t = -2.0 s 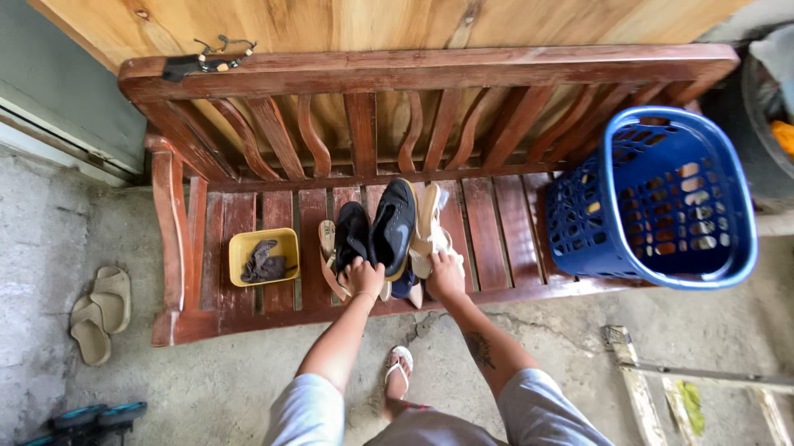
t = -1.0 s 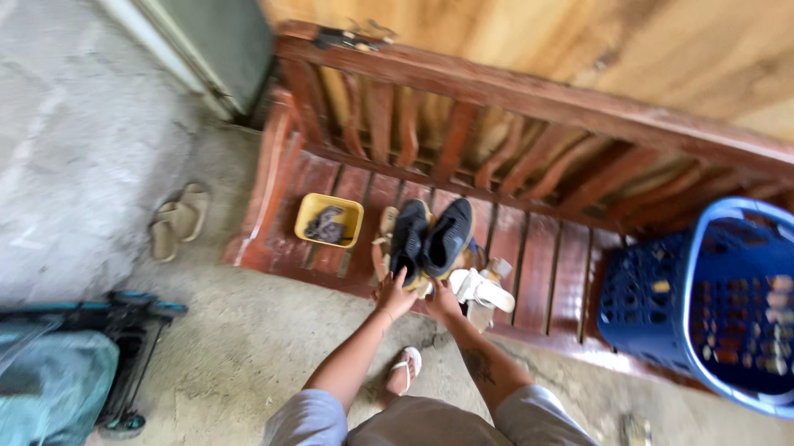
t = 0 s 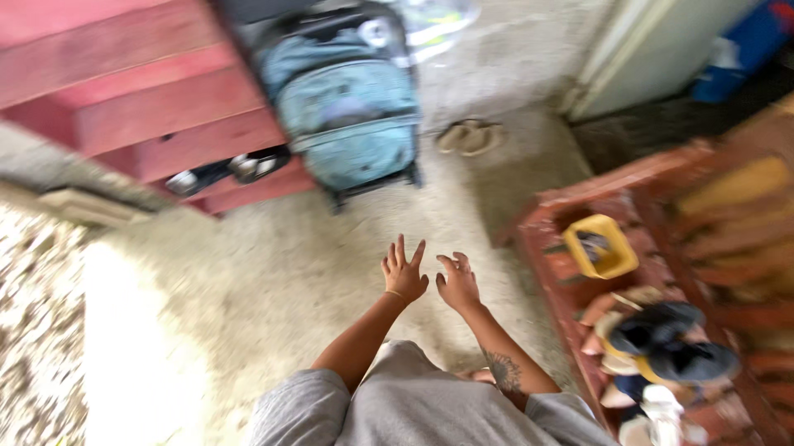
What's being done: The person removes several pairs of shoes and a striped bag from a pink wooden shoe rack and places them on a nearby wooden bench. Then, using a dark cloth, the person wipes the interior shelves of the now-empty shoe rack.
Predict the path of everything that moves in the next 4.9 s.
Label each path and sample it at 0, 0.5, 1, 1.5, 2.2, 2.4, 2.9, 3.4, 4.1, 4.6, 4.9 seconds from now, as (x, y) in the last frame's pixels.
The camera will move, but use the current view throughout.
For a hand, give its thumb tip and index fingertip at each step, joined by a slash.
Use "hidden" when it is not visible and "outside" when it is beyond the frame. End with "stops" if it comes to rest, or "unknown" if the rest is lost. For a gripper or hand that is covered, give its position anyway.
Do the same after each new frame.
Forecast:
black strappy sandal: (198, 177) (198, 177) (198, 177) (198, 177) (190, 203) (196, 207) (185, 196) (171, 228) (199, 224) (180, 188) (130, 149)
black strappy sandal: (258, 164) (258, 164) (258, 164) (258, 164) (241, 186) (246, 186) (235, 184) (215, 214) (243, 235) (248, 225) (181, 188)
left hand: (425, 278)/(422, 242) (318, 273)/(300, 244) (245, 232)/(227, 216) (197, 223)/(189, 212) (197, 215)/(201, 209) (204, 217)/(207, 209) (188, 212)/(192, 201) (175, 229)/(175, 223) (225, 230)/(228, 211) (192, 188)/(193, 173) outside
right hand: (438, 277)/(439, 256) (331, 263)/(326, 250) (255, 219)/(250, 216) (211, 207)/(211, 192) (230, 204)/(234, 192) (231, 202)/(227, 183) (224, 203)/(224, 198) (197, 232)/(212, 205) (219, 235)/(228, 212) (221, 213)/(230, 203) (121, 159)/(145, 156)

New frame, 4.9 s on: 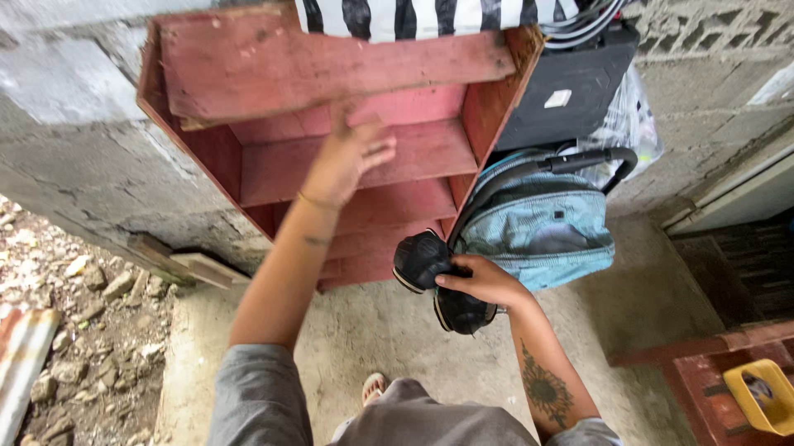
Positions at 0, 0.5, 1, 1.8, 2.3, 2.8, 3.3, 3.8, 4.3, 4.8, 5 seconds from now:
black strappy sandal: (422, 261) (395, 242) (410, 245) (516, 353) (577, 416) outside outside outside outside outside outside
black strappy sandal: (464, 306) (429, 291) (433, 300) (485, 379) (552, 444) outside outside outside outside outside outside
black and white striped bag: (428, 16) outside outside (499, 250) (734, 389) outside outside outside outside outside outside
left hand: (373, 122)/(361, 98) outside outside (495, 150)/(514, 164) (632, 358)/(628, 356) outside outside outside outside outside outside
right hand: (440, 280)/(441, 272) (407, 264)/(414, 258) (418, 268)/(430, 262) (480, 340)/(486, 326) (564, 411)/(567, 407) outside outside outside outside outside outside

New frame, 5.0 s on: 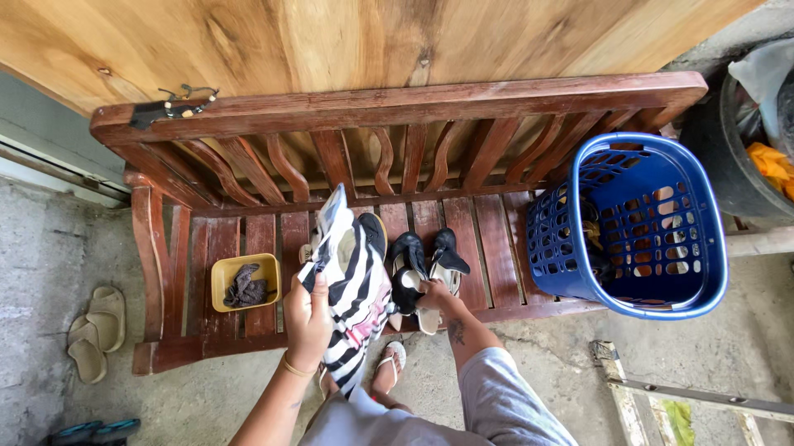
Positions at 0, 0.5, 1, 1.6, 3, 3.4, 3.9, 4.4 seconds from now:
black strappy sandal: (407, 271) (398, 305) stops
black strappy sandal: (447, 264) (422, 308) stops
black and white striped bag: (350, 291) (368, 281) (404, 301) (421, 314) (405, 226) (421, 236) stops
dark gray cloth: (244, 287) (244, 287) (244, 287) (244, 287) (244, 287) (244, 287) (267, 323) (277, 310)
left hand: (320, 277)/(327, 273) (387, 293)/(379, 286) (394, 335)/(387, 329) (405, 303)/(398, 271) (306, 310)/(296, 296) (291, 313)/(288, 313) (266, 330)/(267, 328) (282, 328)/(276, 309)
right hand: (415, 306)/(417, 287) (417, 269)/(419, 223) (460, 316)/(452, 315) (456, 281)/(465, 274) (407, 227)/(422, 215) (338, 286)/(335, 283) (290, 341)/(281, 330) (289, 333)/(286, 326)

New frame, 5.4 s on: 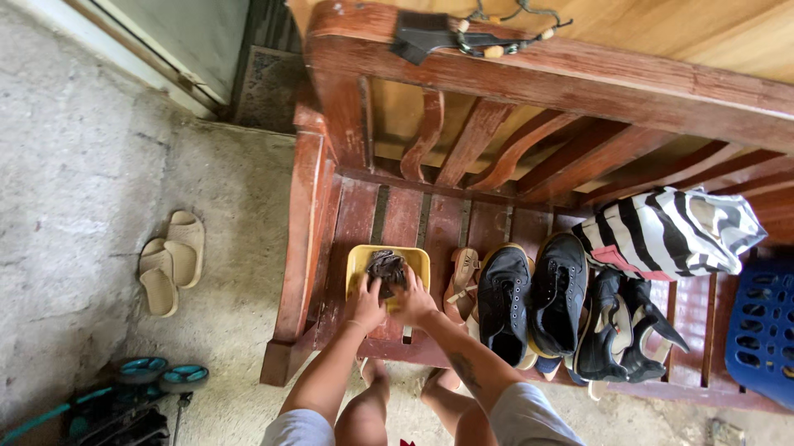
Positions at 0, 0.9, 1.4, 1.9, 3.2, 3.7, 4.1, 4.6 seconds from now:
yellow plastic tub: (388, 279) (388, 322) outside outside hidden hidden hidden hidden
dark gray cloth: (387, 270) (393, 281) (389, 271) (374, 394) outside outside outside outside
left hand: (380, 308)/(378, 278) (386, 275)/(374, 262) (364, 260)/(361, 248) (382, 369)/(329, 361) outside outside outside outside
right hand: (396, 313)/(389, 293) (414, 323)/(410, 315) (421, 346)/(403, 334) (443, 397)/(422, 395) outside outside outside outside

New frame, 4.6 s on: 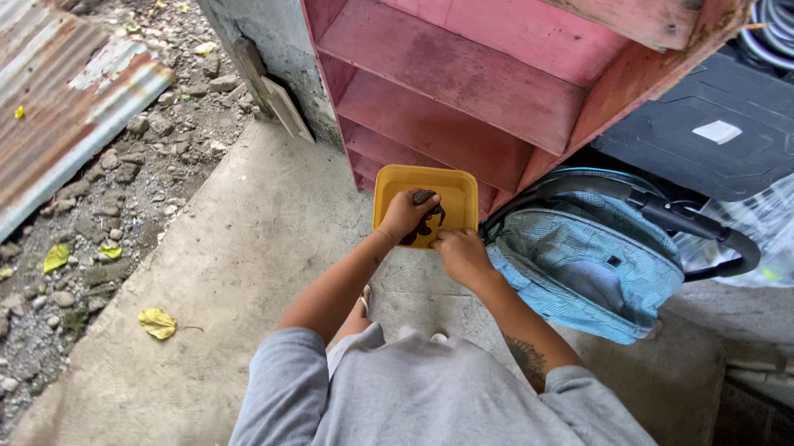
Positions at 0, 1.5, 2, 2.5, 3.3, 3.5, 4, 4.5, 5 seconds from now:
yellow plastic tub: (426, 207) (463, 130) (458, 134) (455, 141) (450, 114) stops
left hand: (438, 194)/(433, 195) (451, 137)/(455, 134) (466, 138)/(467, 129) (468, 142)/(471, 131) (469, 103)/(472, 95) (470, 103)/(473, 96) (471, 102)/(474, 96) (475, 105)/(476, 100) (475, 109)/(476, 105)
right hand: (444, 248)/(437, 246) (464, 120)/(471, 116) (456, 131)/(462, 128) (473, 139)/(480, 140) (495, 113)/(493, 108) (484, 123)/(473, 121) (456, 125)/(453, 129) (443, 111)/(465, 98) (444, 121)/(457, 115)

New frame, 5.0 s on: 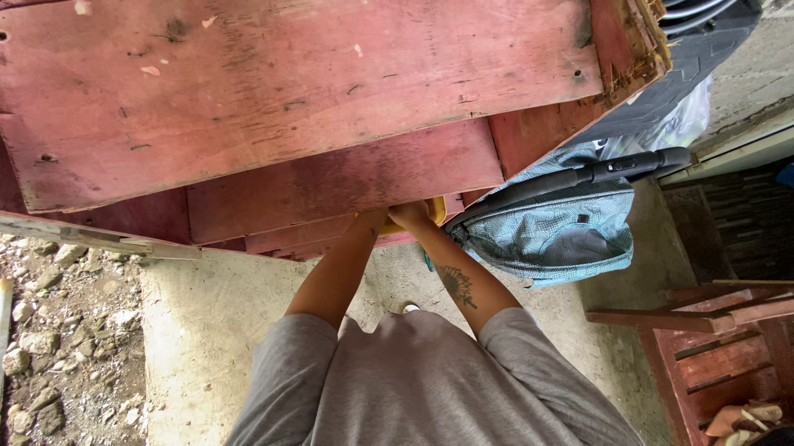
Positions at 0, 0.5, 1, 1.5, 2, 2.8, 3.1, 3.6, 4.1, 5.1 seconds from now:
dark gray cloth: hidden hidden hidden (401, 203) (443, 239) (373, 169) (347, 147) (365, 140) (426, 128) (422, 153)
left hand: (401, 169)/(394, 158) (408, 167)/(397, 152) (404, 168)/(398, 163) (386, 164)/(389, 162) (432, 231)/(417, 230) (320, 132)/(289, 111) (322, 158)/(304, 137) (342, 166)/(316, 140) stops
right hand: (377, 196)/(383, 179) (390, 197)/(392, 186) (392, 204)/(403, 195) (398, 207)/(407, 199) (458, 226)/(454, 212) (427, 136)/(453, 109) (337, 179)/(334, 141) (364, 157)/(375, 127) (429, 130)/(448, 100) (424, 171)/(424, 144)

